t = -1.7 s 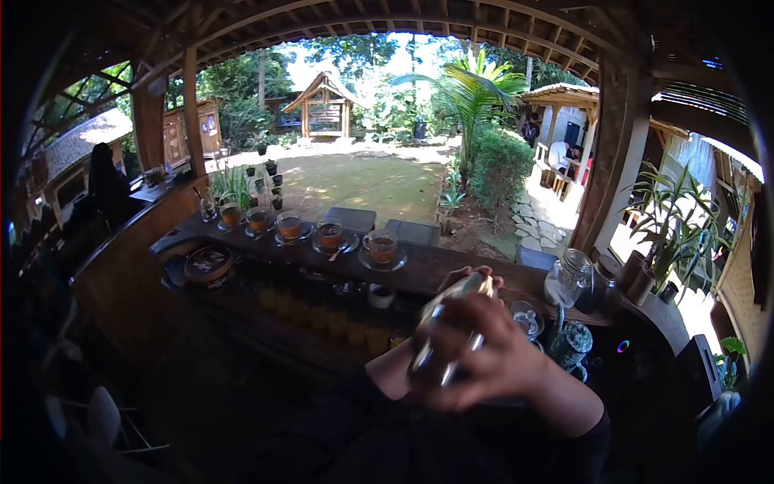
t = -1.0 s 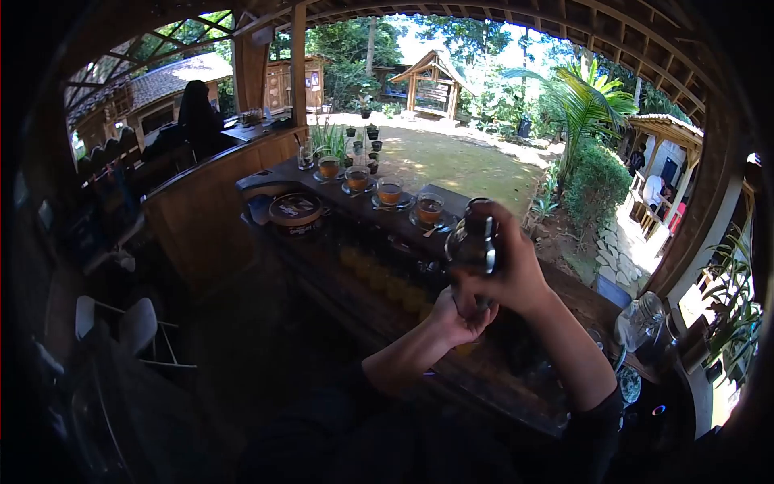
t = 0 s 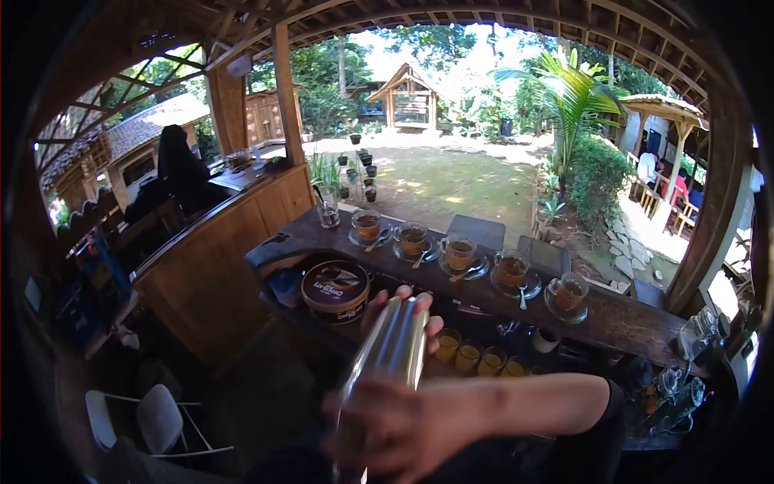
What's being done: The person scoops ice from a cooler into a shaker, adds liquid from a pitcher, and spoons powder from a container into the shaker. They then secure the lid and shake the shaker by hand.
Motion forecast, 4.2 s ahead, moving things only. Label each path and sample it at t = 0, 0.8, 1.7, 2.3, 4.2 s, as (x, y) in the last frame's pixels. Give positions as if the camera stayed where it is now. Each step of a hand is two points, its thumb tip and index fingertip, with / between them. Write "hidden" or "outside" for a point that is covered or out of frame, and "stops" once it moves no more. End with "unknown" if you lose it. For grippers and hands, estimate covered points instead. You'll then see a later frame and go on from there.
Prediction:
stainless steel cocktail shaker: (382, 375) (365, 355) (530, 411) (691, 374) hidden
left hand: (388, 288)/(411, 291) (375, 288)/(384, 291) (519, 314)/(551, 319) (658, 363)/(667, 370) unknown
right hand: (384, 433)/(353, 430) (363, 383)/(333, 378) (523, 471)/outside (688, 407)/(725, 370) unknown

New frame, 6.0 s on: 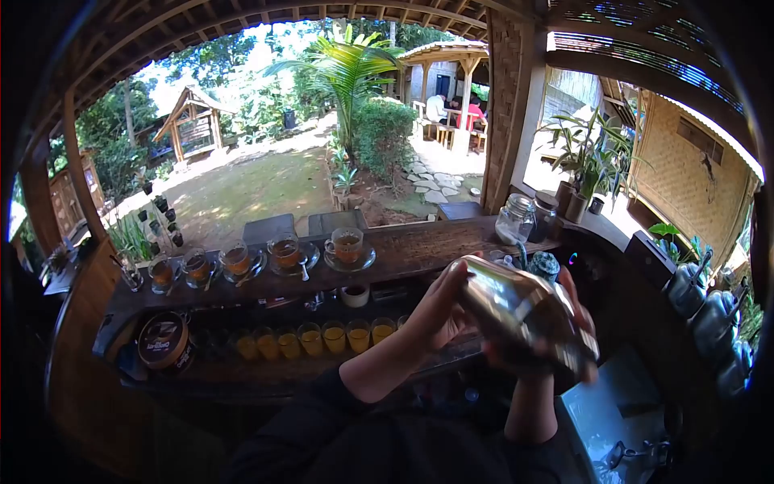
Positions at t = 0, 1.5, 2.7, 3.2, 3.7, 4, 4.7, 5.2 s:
stainless steel cocktail shaker: (526, 315) (591, 325) (514, 283) (444, 336) (409, 337) (403, 306) (236, 338) (182, 335)
left hand: (463, 269)/(484, 267) (547, 276)/(559, 273) (455, 264)/(473, 270) (394, 266)/(429, 257) (356, 259)/(390, 251) (352, 273)/(384, 269) (231, 342)/(244, 318) (181, 345)/(190, 318)
right hand: (515, 345)/(573, 305) (593, 367)/(634, 330) (486, 315)/(569, 287) (407, 354)/(494, 323) (386, 395)/(442, 342) (382, 350)/(420, 305) (259, 394)/(228, 365) (193, 390)/(156, 363)

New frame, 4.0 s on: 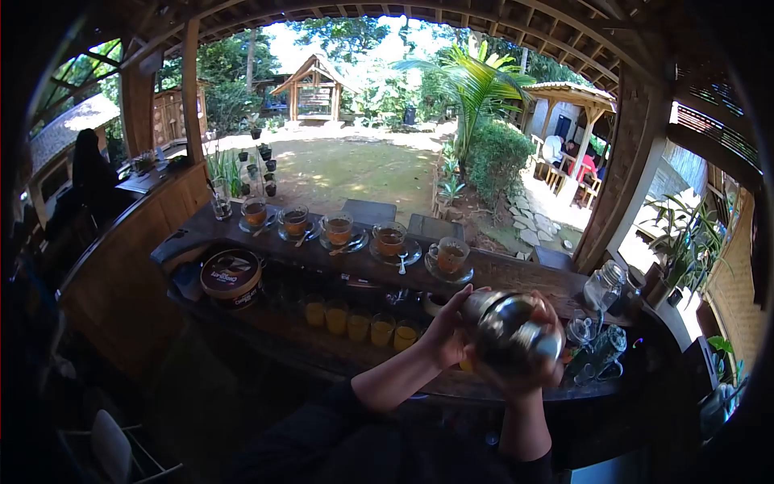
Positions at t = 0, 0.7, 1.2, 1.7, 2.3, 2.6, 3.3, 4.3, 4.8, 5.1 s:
stainless steel cocktail shaker: (508, 333) (338, 307) (276, 282) (222, 302) (211, 288) (193, 322) (226, 303) (282, 352) (403, 352) (421, 459)
left hand: (467, 285)/(494, 292) (321, 306)/(344, 288) (262, 288)/(285, 268) (231, 263)/(248, 244) (215, 276)/(233, 260) (189, 264)/(204, 247) (228, 267)/(250, 255) (261, 286)/(282, 278) (366, 324)/(394, 308) (368, 355)/(413, 341)
right hand: (477, 366)/(538, 337) (347, 369)/(340, 333) (270, 340)/(249, 302) (223, 333)/(193, 334) (198, 316)/(175, 294) (192, 361)/(171, 377) (204, 340)/(183, 309) (287, 392)/(280, 407) (409, 406)/(432, 388) outside

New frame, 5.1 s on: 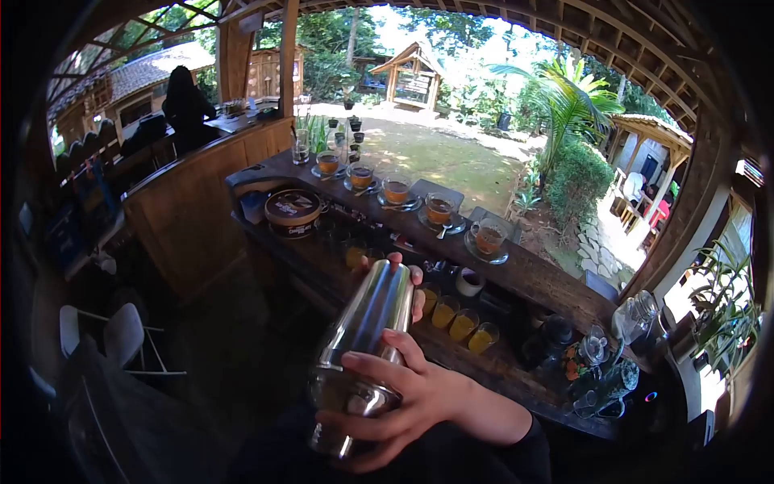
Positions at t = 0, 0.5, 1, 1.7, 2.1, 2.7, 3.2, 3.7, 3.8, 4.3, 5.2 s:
stainless steel cocktail shaker: (364, 350) (366, 331) (363, 225) (310, 231) (335, 240) (405, 250) (424, 299) (344, 270) (349, 228) (307, 190) (280, 195)
left hand: (366, 257)/(402, 251) (356, 264)/(388, 253) (356, 241)/(373, 237) (319, 197)/(342, 194) (337, 208)/(351, 203) (396, 265)/(415, 269) (407, 273)/(430, 272) (356, 212)/(384, 209) (349, 237)/(364, 233) (310, 204)/(324, 195) (279, 210)/(295, 205)
right hand: (362, 402)/(346, 432) (367, 380)/(364, 399) (342, 256)/(362, 202) (299, 249)/(286, 233) (323, 271)/(321, 241) (396, 287)/(424, 225) (420, 344)/(440, 325) (333, 315)/(312, 329) (329, 259)/(334, 211) (284, 229)/(277, 200) (258, 213)/(270, 168)

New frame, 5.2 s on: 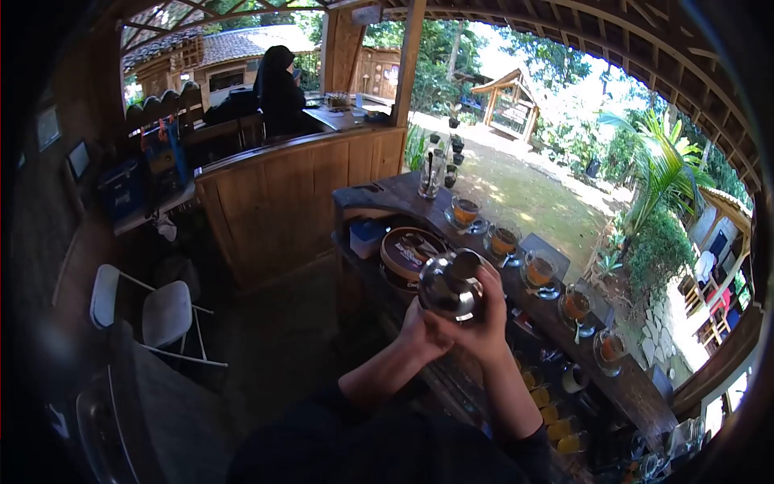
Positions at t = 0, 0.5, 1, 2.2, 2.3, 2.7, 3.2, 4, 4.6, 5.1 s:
stainless steel cocktail shaker: (452, 286) (456, 336) (578, 465) hidden hidden hidden hidden hidden hidden hidden
left hand: (431, 289)/(454, 288) (450, 318)/(471, 312) (581, 382)/(603, 394) (671, 477)/outside unknown
right hand: (431, 319)/(476, 269) (448, 386)/(471, 366) outside unknown

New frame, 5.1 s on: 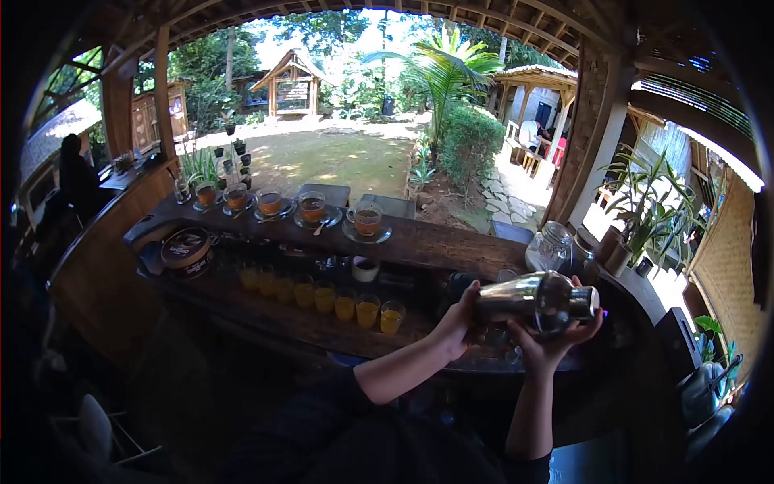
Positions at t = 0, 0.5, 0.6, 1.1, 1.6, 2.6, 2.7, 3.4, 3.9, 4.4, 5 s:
stainless steel cocktail shaker: (536, 302) (496, 295) (468, 308) (399, 267) (428, 258) (541, 345) (549, 361) (526, 334) (487, 329) (458, 307) (514, 348)
left hand: (479, 285)/(499, 302) (438, 253)/(464, 272) (411, 231)/(450, 245) (355, 223)/(389, 240) (393, 238)/(415, 259) (515, 280)/(540, 296) (526, 265)/(552, 283) (500, 266)/(529, 283) (438, 232)/(461, 272) (436, 220)/(464, 261) (488, 277)/(508, 294)
right hand: (508, 328)/(600, 310) (446, 319)/(552, 310) (409, 323)/(514, 281) (356, 282)/(431, 253) (383, 277)/(448, 251) (509, 397)/(585, 364) (561, 398)/(595, 352) (539, 393)/(566, 309) (502, 388)/(536, 295) (397, 375)/(475, 316) (497, 388)/(558, 330)

